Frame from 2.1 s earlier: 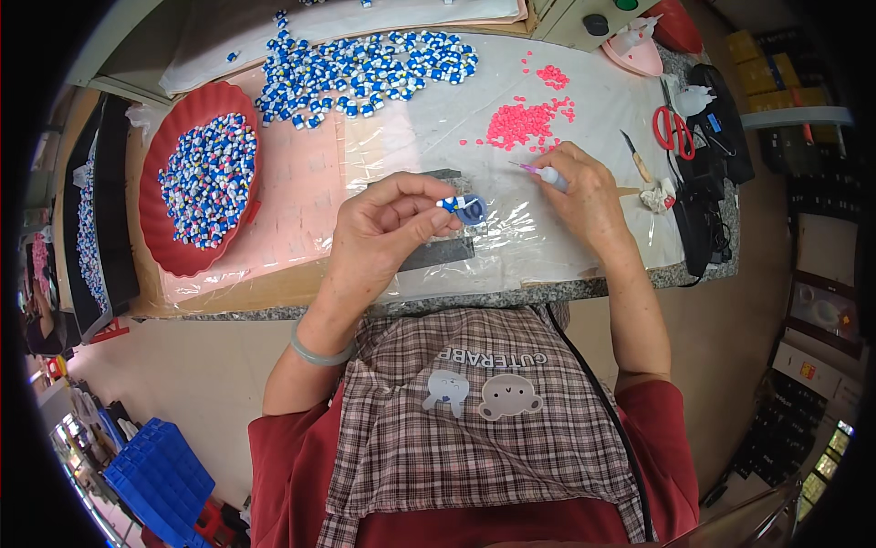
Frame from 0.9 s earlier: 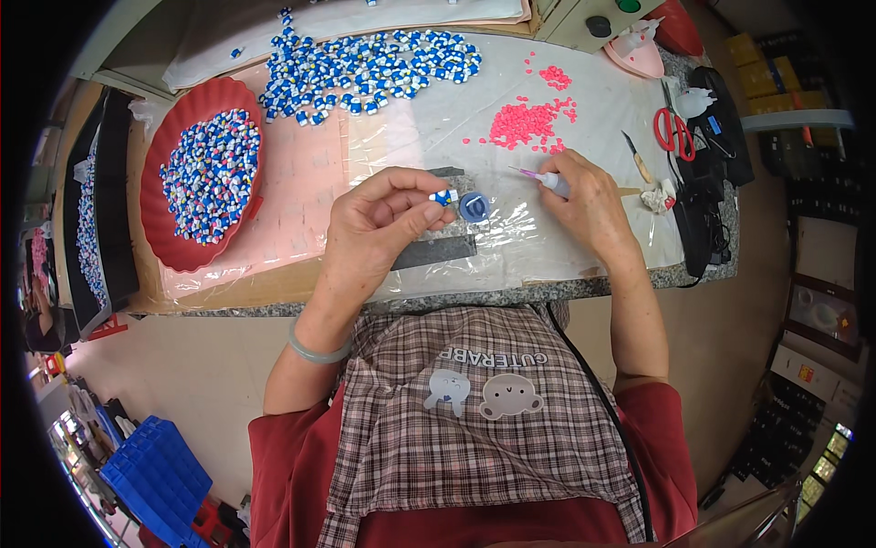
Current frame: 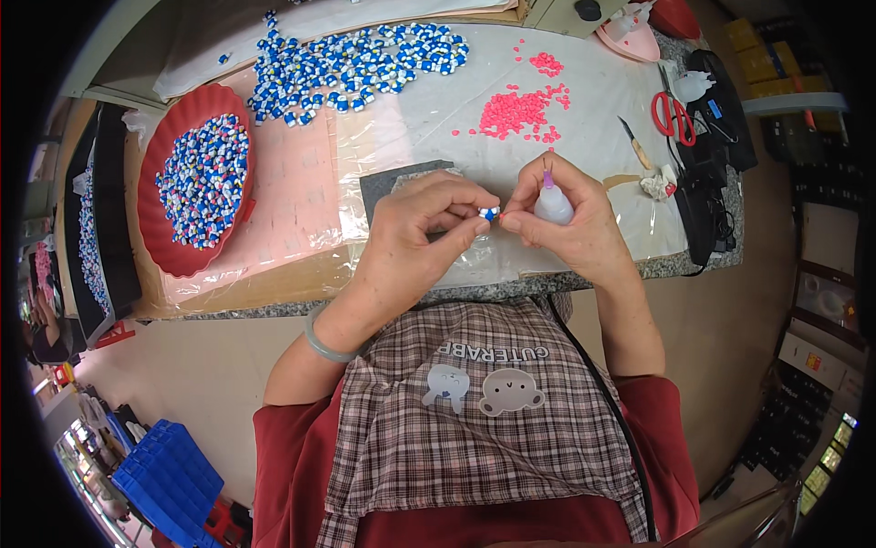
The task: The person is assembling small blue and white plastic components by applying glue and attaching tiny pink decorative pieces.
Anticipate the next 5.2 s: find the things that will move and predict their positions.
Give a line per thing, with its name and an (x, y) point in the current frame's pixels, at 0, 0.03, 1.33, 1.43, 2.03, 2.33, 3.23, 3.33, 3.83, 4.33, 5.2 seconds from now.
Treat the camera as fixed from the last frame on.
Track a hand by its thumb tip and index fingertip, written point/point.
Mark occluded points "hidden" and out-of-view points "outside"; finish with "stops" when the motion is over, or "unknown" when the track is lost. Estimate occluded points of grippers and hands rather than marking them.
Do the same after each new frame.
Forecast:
glue bottle with purple needle tip: (552, 201) (552, 202) (589, 193) (590, 194) (589, 194) (570, 195) (600, 205) (596, 206) (588, 212) (592, 213) (568, 155)
small blue and white component: hidden hidden hidden hidden (367, 94) (427, 156) (490, 209) (489, 210) (489, 210) (489, 207) (479, 210)
left hand: (483, 222)/(491, 201) (483, 223)/(492, 201) (228, 161)/(220, 146) (261, 144)/(260, 128) (367, 103)/(371, 86) (410, 164)/(419, 147) (483, 222)/(487, 193) (483, 222)/(487, 193) (483, 223)/(487, 195) (483, 222)/(487, 196) (474, 221)/(478, 199)
right hand: (506, 220)/(524, 197) (505, 220)/(523, 198) (554, 195)/(559, 187) (554, 194)/(558, 189) (560, 194)/(565, 181) (583, 188)/(577, 171) (612, 206)/(616, 158) (604, 207)/(613, 161) (586, 218)/(603, 169) (568, 223)/(607, 182) (563, 157)/(560, 141)

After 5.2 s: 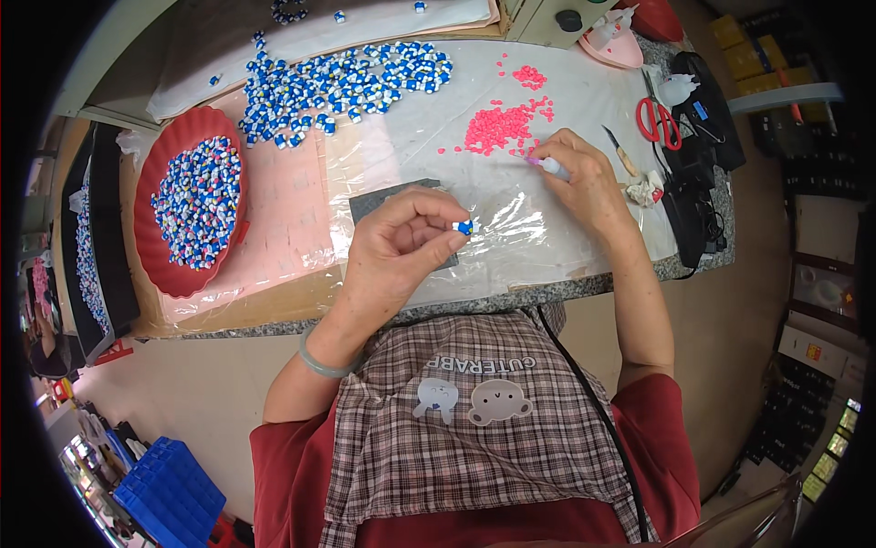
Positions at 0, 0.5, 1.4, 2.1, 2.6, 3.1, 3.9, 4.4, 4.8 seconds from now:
glue bottle with purple needle tip: (553, 167) (567, 166) (556, 172) (560, 181) (562, 209) (536, 222) (555, 202) (564, 206) (574, 212)
small blue and white component: (464, 227) (465, 226) (455, 222) (455, 219) (484, 227) (483, 234) (344, 194) hidden hidden
tiny pink decorative piece: hidden hidden hidden hidden (516, 226) (490, 235) (355, 192) hidden hidden
left hand: (460, 239)/(463, 216) (460, 237)/(462, 215) (452, 233)/(451, 208) (450, 232)/(451, 207) (477, 236)/(482, 215) (479, 242)/(486, 226) (349, 204)/(346, 183) (285, 151)/(283, 140) (329, 129)/(339, 122)
right hand: (548, 169)/(544, 153) (552, 168)/(553, 153) (549, 177)/(551, 159) (548, 186)/(551, 172) (521, 224)/(535, 210) (495, 238)/(512, 223) (519, 212)/(524, 203) (531, 209)/(538, 208) (539, 219)/(540, 210)

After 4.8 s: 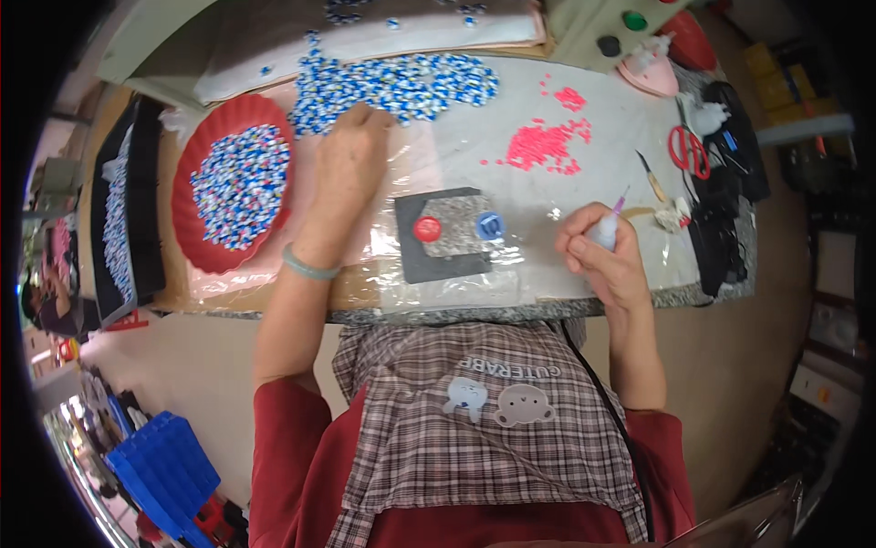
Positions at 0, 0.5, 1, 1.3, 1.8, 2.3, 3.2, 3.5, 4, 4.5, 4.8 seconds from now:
glue bottle with purple needle tip: (604, 230) (619, 254) (616, 248) (623, 244) (560, 239) (569, 207) (570, 217) (585, 221) (572, 233) (565, 247) (571, 251)
small blue and white component: hidden (379, 146) (379, 153) (396, 168) (444, 232) (461, 249) (467, 246) (474, 246) (480, 251) stops
left hand: (377, 131)/(386, 125) (378, 148)/(382, 136) (379, 158)/(383, 143) (394, 178)/(397, 160) (438, 242)/(445, 215) (456, 256)/(462, 230) (463, 258)/(467, 235) (468, 258)/(472, 235) (474, 261)/(478, 238) stops
right hand: (570, 235)/(572, 226) (643, 307)/(601, 280) (632, 293)/(598, 272) (603, 268)/(596, 267) (562, 240)/(550, 213) (553, 215)/(567, 171) (560, 215)/(573, 173) (600, 214)/(593, 167) (578, 234)/(585, 176) (558, 254)/(576, 190) (554, 264)/(578, 199)

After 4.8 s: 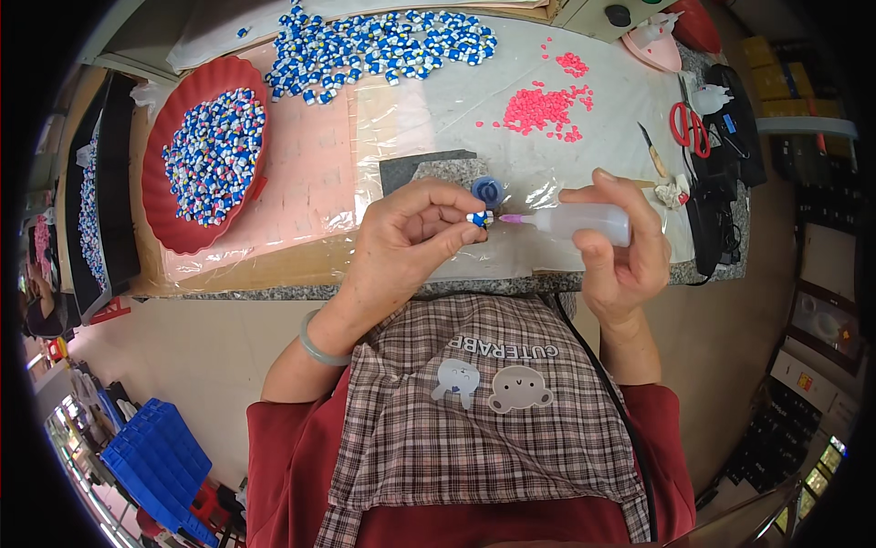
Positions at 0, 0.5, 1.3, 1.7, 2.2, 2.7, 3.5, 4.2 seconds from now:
glue bottle with purple needle tip: (586, 223) (625, 173) (595, 147) (596, 150) (598, 153) (615, 191) (572, 211) (597, 196)
small blue and white component: (480, 218) (478, 222) (480, 225) (479, 227) (478, 227) (499, 222) (517, 225) (404, 152)
tiny pink decorative piece: hidden hidden hidden hidden hidden (573, 191) (523, 227) (416, 158)
left hand: (473, 231)/(477, 206) (472, 233)/(477, 208) (473, 237)/(479, 214) (472, 238)/(476, 214) (474, 237)/(480, 214) (495, 230)/(501, 209) (508, 232)/(524, 215) (397, 168)/(399, 140)
right hand: (567, 237)/(594, 168) (605, 174)/(617, 160) (591, 151)/(587, 135) (588, 151)/(586, 138) (590, 156)/(596, 144) (577, 196)/(589, 189) (525, 230)/(544, 213) (554, 205)/(564, 190)

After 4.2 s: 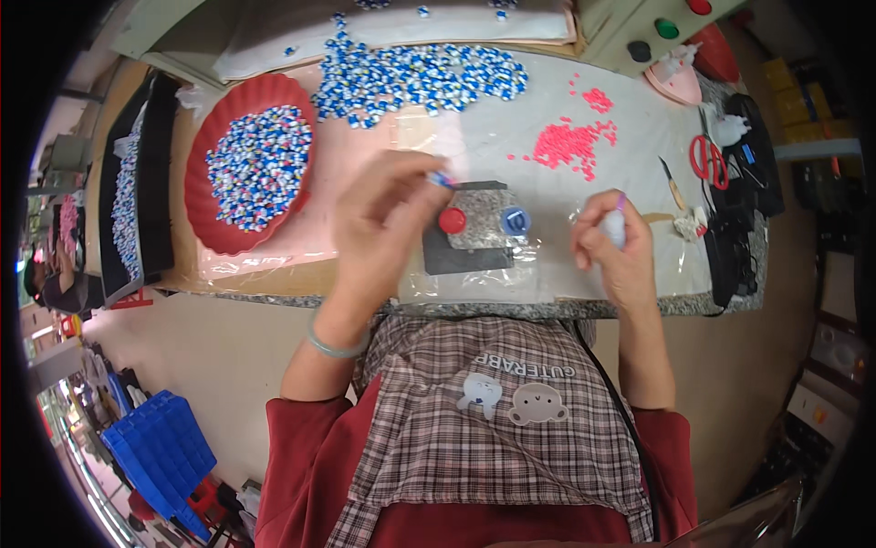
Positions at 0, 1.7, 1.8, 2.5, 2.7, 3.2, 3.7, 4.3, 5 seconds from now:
glue bottle with purple needle tip: (615, 226) (627, 215) (628, 218) (622, 244) (617, 246) (626, 242) (637, 195) (604, 189) (593, 194)
left hand: (434, 193)/(436, 168) (511, 239)/(523, 213) (513, 242)/(524, 216) unknown
right hand: (575, 234)/(584, 220) (622, 219)/(638, 177) (622, 219)/(639, 177) (627, 247)/(641, 192) (608, 249)/(631, 198) (622, 246)/(642, 200) (608, 193)/(616, 180) (595, 189)/(598, 176) (593, 200)/(595, 185)

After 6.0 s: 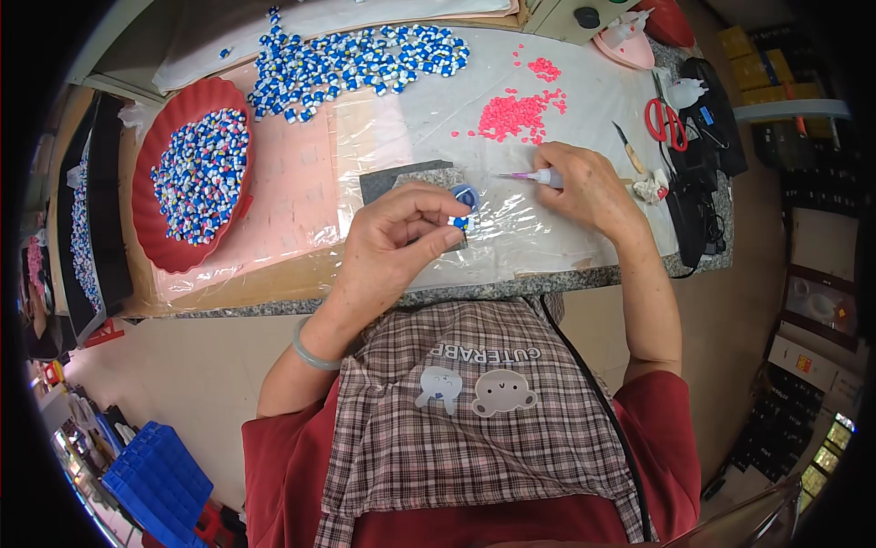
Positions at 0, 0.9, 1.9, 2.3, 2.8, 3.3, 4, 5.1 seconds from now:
glue bottle with purple needle tip: (549, 177) (583, 198) (553, 214) (550, 217) (558, 221) (577, 206) (581, 208) (598, 196)
small blue and white component: (460, 222) (500, 218) (508, 227) (508, 231) (503, 229) (253, 159) hidden hidden
tiny pink decorative piece: hidden (555, 209) (514, 230) (511, 233) (509, 231) hidden hidden hidden
left hand: (455, 234)/(464, 209) (495, 228)/(503, 205) (502, 232)/(514, 218) (502, 234)/(516, 221) (498, 235)/(505, 218) (254, 167)/(246, 156) (386, 94)/(383, 83) (475, 225)/(478, 195)
right hand: (551, 185)/(548, 163) (554, 207)/(556, 202) (520, 227)/(522, 225) (516, 229)/(519, 227) (514, 228)/(533, 215) (543, 204)/(549, 201) (547, 208)/(552, 203) (601, 197)/(607, 148)

